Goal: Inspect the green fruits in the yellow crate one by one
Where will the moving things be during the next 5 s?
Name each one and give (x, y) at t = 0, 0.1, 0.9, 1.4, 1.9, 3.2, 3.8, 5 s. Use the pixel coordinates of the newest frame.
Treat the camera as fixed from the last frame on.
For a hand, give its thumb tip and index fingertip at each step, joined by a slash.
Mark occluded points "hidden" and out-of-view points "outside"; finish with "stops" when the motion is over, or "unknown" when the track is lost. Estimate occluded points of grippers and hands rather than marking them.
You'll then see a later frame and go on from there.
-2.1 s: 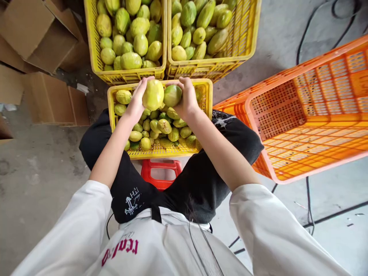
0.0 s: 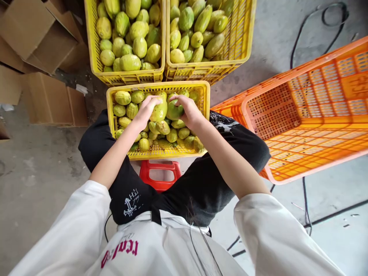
large yellow-green papaya: (159, 110) (158, 111) (147, 123) (146, 103) (147, 120) (148, 149) (144, 148) (141, 148)
small dark green papaya: (174, 110) (175, 110) (165, 123) (167, 101) (176, 116) (165, 145) (170, 142) (167, 146)
left hand: (160, 98)/(157, 98) (160, 98)/(158, 100) (141, 109)/(149, 110) (142, 88)/(145, 92) (146, 107)/(148, 110) (140, 139)/(147, 139) (136, 140)/(142, 138) (132, 141)/(142, 136)
right hand: (173, 100)/(172, 102) (174, 101)/(174, 103) (159, 115)/(161, 114) (167, 92)/(168, 93) (168, 104)/(172, 105) (168, 136)/(164, 135) (170, 133)/(169, 135) (168, 138)/(168, 136)

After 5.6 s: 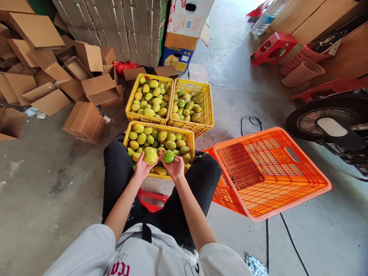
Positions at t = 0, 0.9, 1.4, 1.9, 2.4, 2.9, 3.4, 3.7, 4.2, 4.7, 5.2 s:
left hand: (144, 152)/(150, 150) (145, 154)/(152, 150) (148, 154)/(152, 152) (144, 152)/(150, 153) (152, 156)/(152, 154) (143, 152)/(149, 152) (143, 151)/(147, 147) (143, 151)/(148, 147) (143, 151)/(148, 150) (147, 152)/(147, 150) (141, 151)/(146, 146)
right hand: (174, 154)/(171, 150) (173, 154)/(169, 151) (168, 155)/(168, 154) (171, 155)/(167, 150) (165, 156)/(164, 153) (171, 154)/(167, 153) (167, 154)/(168, 153) (164, 156)/(166, 153) (168, 153)/(168, 151) (171, 156)/(168, 152) (167, 154)/(167, 154)

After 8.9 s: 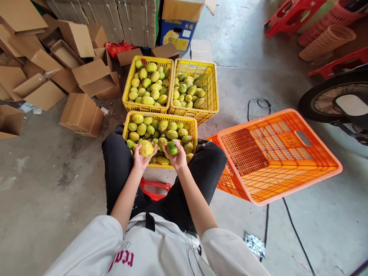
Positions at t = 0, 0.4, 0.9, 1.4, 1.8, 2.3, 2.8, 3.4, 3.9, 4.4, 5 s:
large yellow-green papaya: (145, 149) (149, 153) (152, 156) (146, 100) (142, 76) stops
small dark green papaya: (172, 148) (168, 156) hidden hidden hidden hidden hidden hidden hidden hidden hidden
small yellow-green papaya: hidden hidden hidden hidden hidden hidden hidden hidden (153, 135) (153, 136) (165, 147)
left hand: (140, 142)/(147, 142) (145, 145)/(148, 148) (150, 147)/(149, 150) (139, 91)/(142, 96) (145, 122)/(141, 117) (153, 132)/(148, 132) (150, 125)/(144, 128) (138, 145)/(137, 138) (139, 143)/(137, 137) (144, 148)/(141, 145) (151, 154)/(154, 153)
right hand: (174, 142)/(174, 141) (168, 149)/(169, 150) (175, 123)/(178, 122) (177, 136)/(179, 134) (176, 136)/(178, 134) (175, 140)/(175, 138) (157, 135)/(158, 132) (149, 137)/(148, 128) (148, 136)/(149, 130) (154, 134)/(152, 133) (169, 145)/(161, 143)

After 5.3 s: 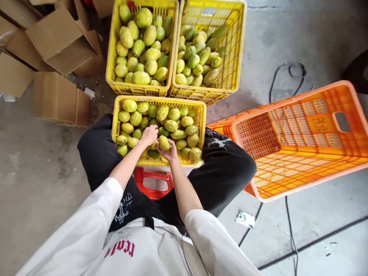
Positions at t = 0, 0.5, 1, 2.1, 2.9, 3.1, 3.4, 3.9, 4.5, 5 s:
ridged yellow-green papaya: (163, 113) (164, 108) hidden (148, 151) (147, 153) (146, 149) (145, 153) (146, 152) (146, 154) (145, 147)
small yellow-green papaya: (164, 143) (163, 142) (163, 144) (175, 154) (167, 148) (169, 145) (168, 149) (167, 147) (166, 152) (167, 144)
left hand: (154, 134)/(158, 134) (166, 113)/(161, 103) unknown
right hand: (167, 137)/(162, 137) (165, 136)/(161, 137) (167, 137)/(163, 136) (176, 143)/(171, 143) (169, 139)/(166, 141) (175, 141)/(171, 139) (169, 142)/(167, 139) (173, 141)/(167, 139) (165, 146)/(167, 140) (174, 139)/(169, 137)

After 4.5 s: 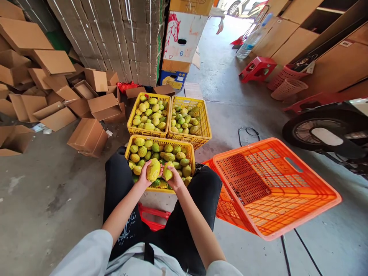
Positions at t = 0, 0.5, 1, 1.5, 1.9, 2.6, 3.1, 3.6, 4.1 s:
ridged yellow-green papaya: (153, 169) (153, 164) (153, 169) (152, 163) (151, 167) (152, 163) (153, 169) (152, 171) (150, 161)
small yellow-green papaya: (167, 172) (168, 165) (168, 170) (170, 165) (169, 170) (170, 165) (172, 172) (170, 171) (176, 165)
left hand: (151, 160)/(157, 160) (147, 159)/(152, 156) (152, 159)/(156, 157) (146, 157)/(153, 154) (148, 159)/(154, 158) (146, 157)/(153, 155) (149, 158)/(155, 159) (149, 159)/(156, 160) (144, 157)/(152, 153)
right hand: (167, 167)/(168, 164) (173, 162)/(169, 160) (168, 164)/(168, 162) (175, 161)/(171, 159) (171, 163)/(170, 162) (176, 160)/(171, 159) (174, 163)/(172, 162) (172, 162)/(170, 162) (180, 160)/(176, 157)

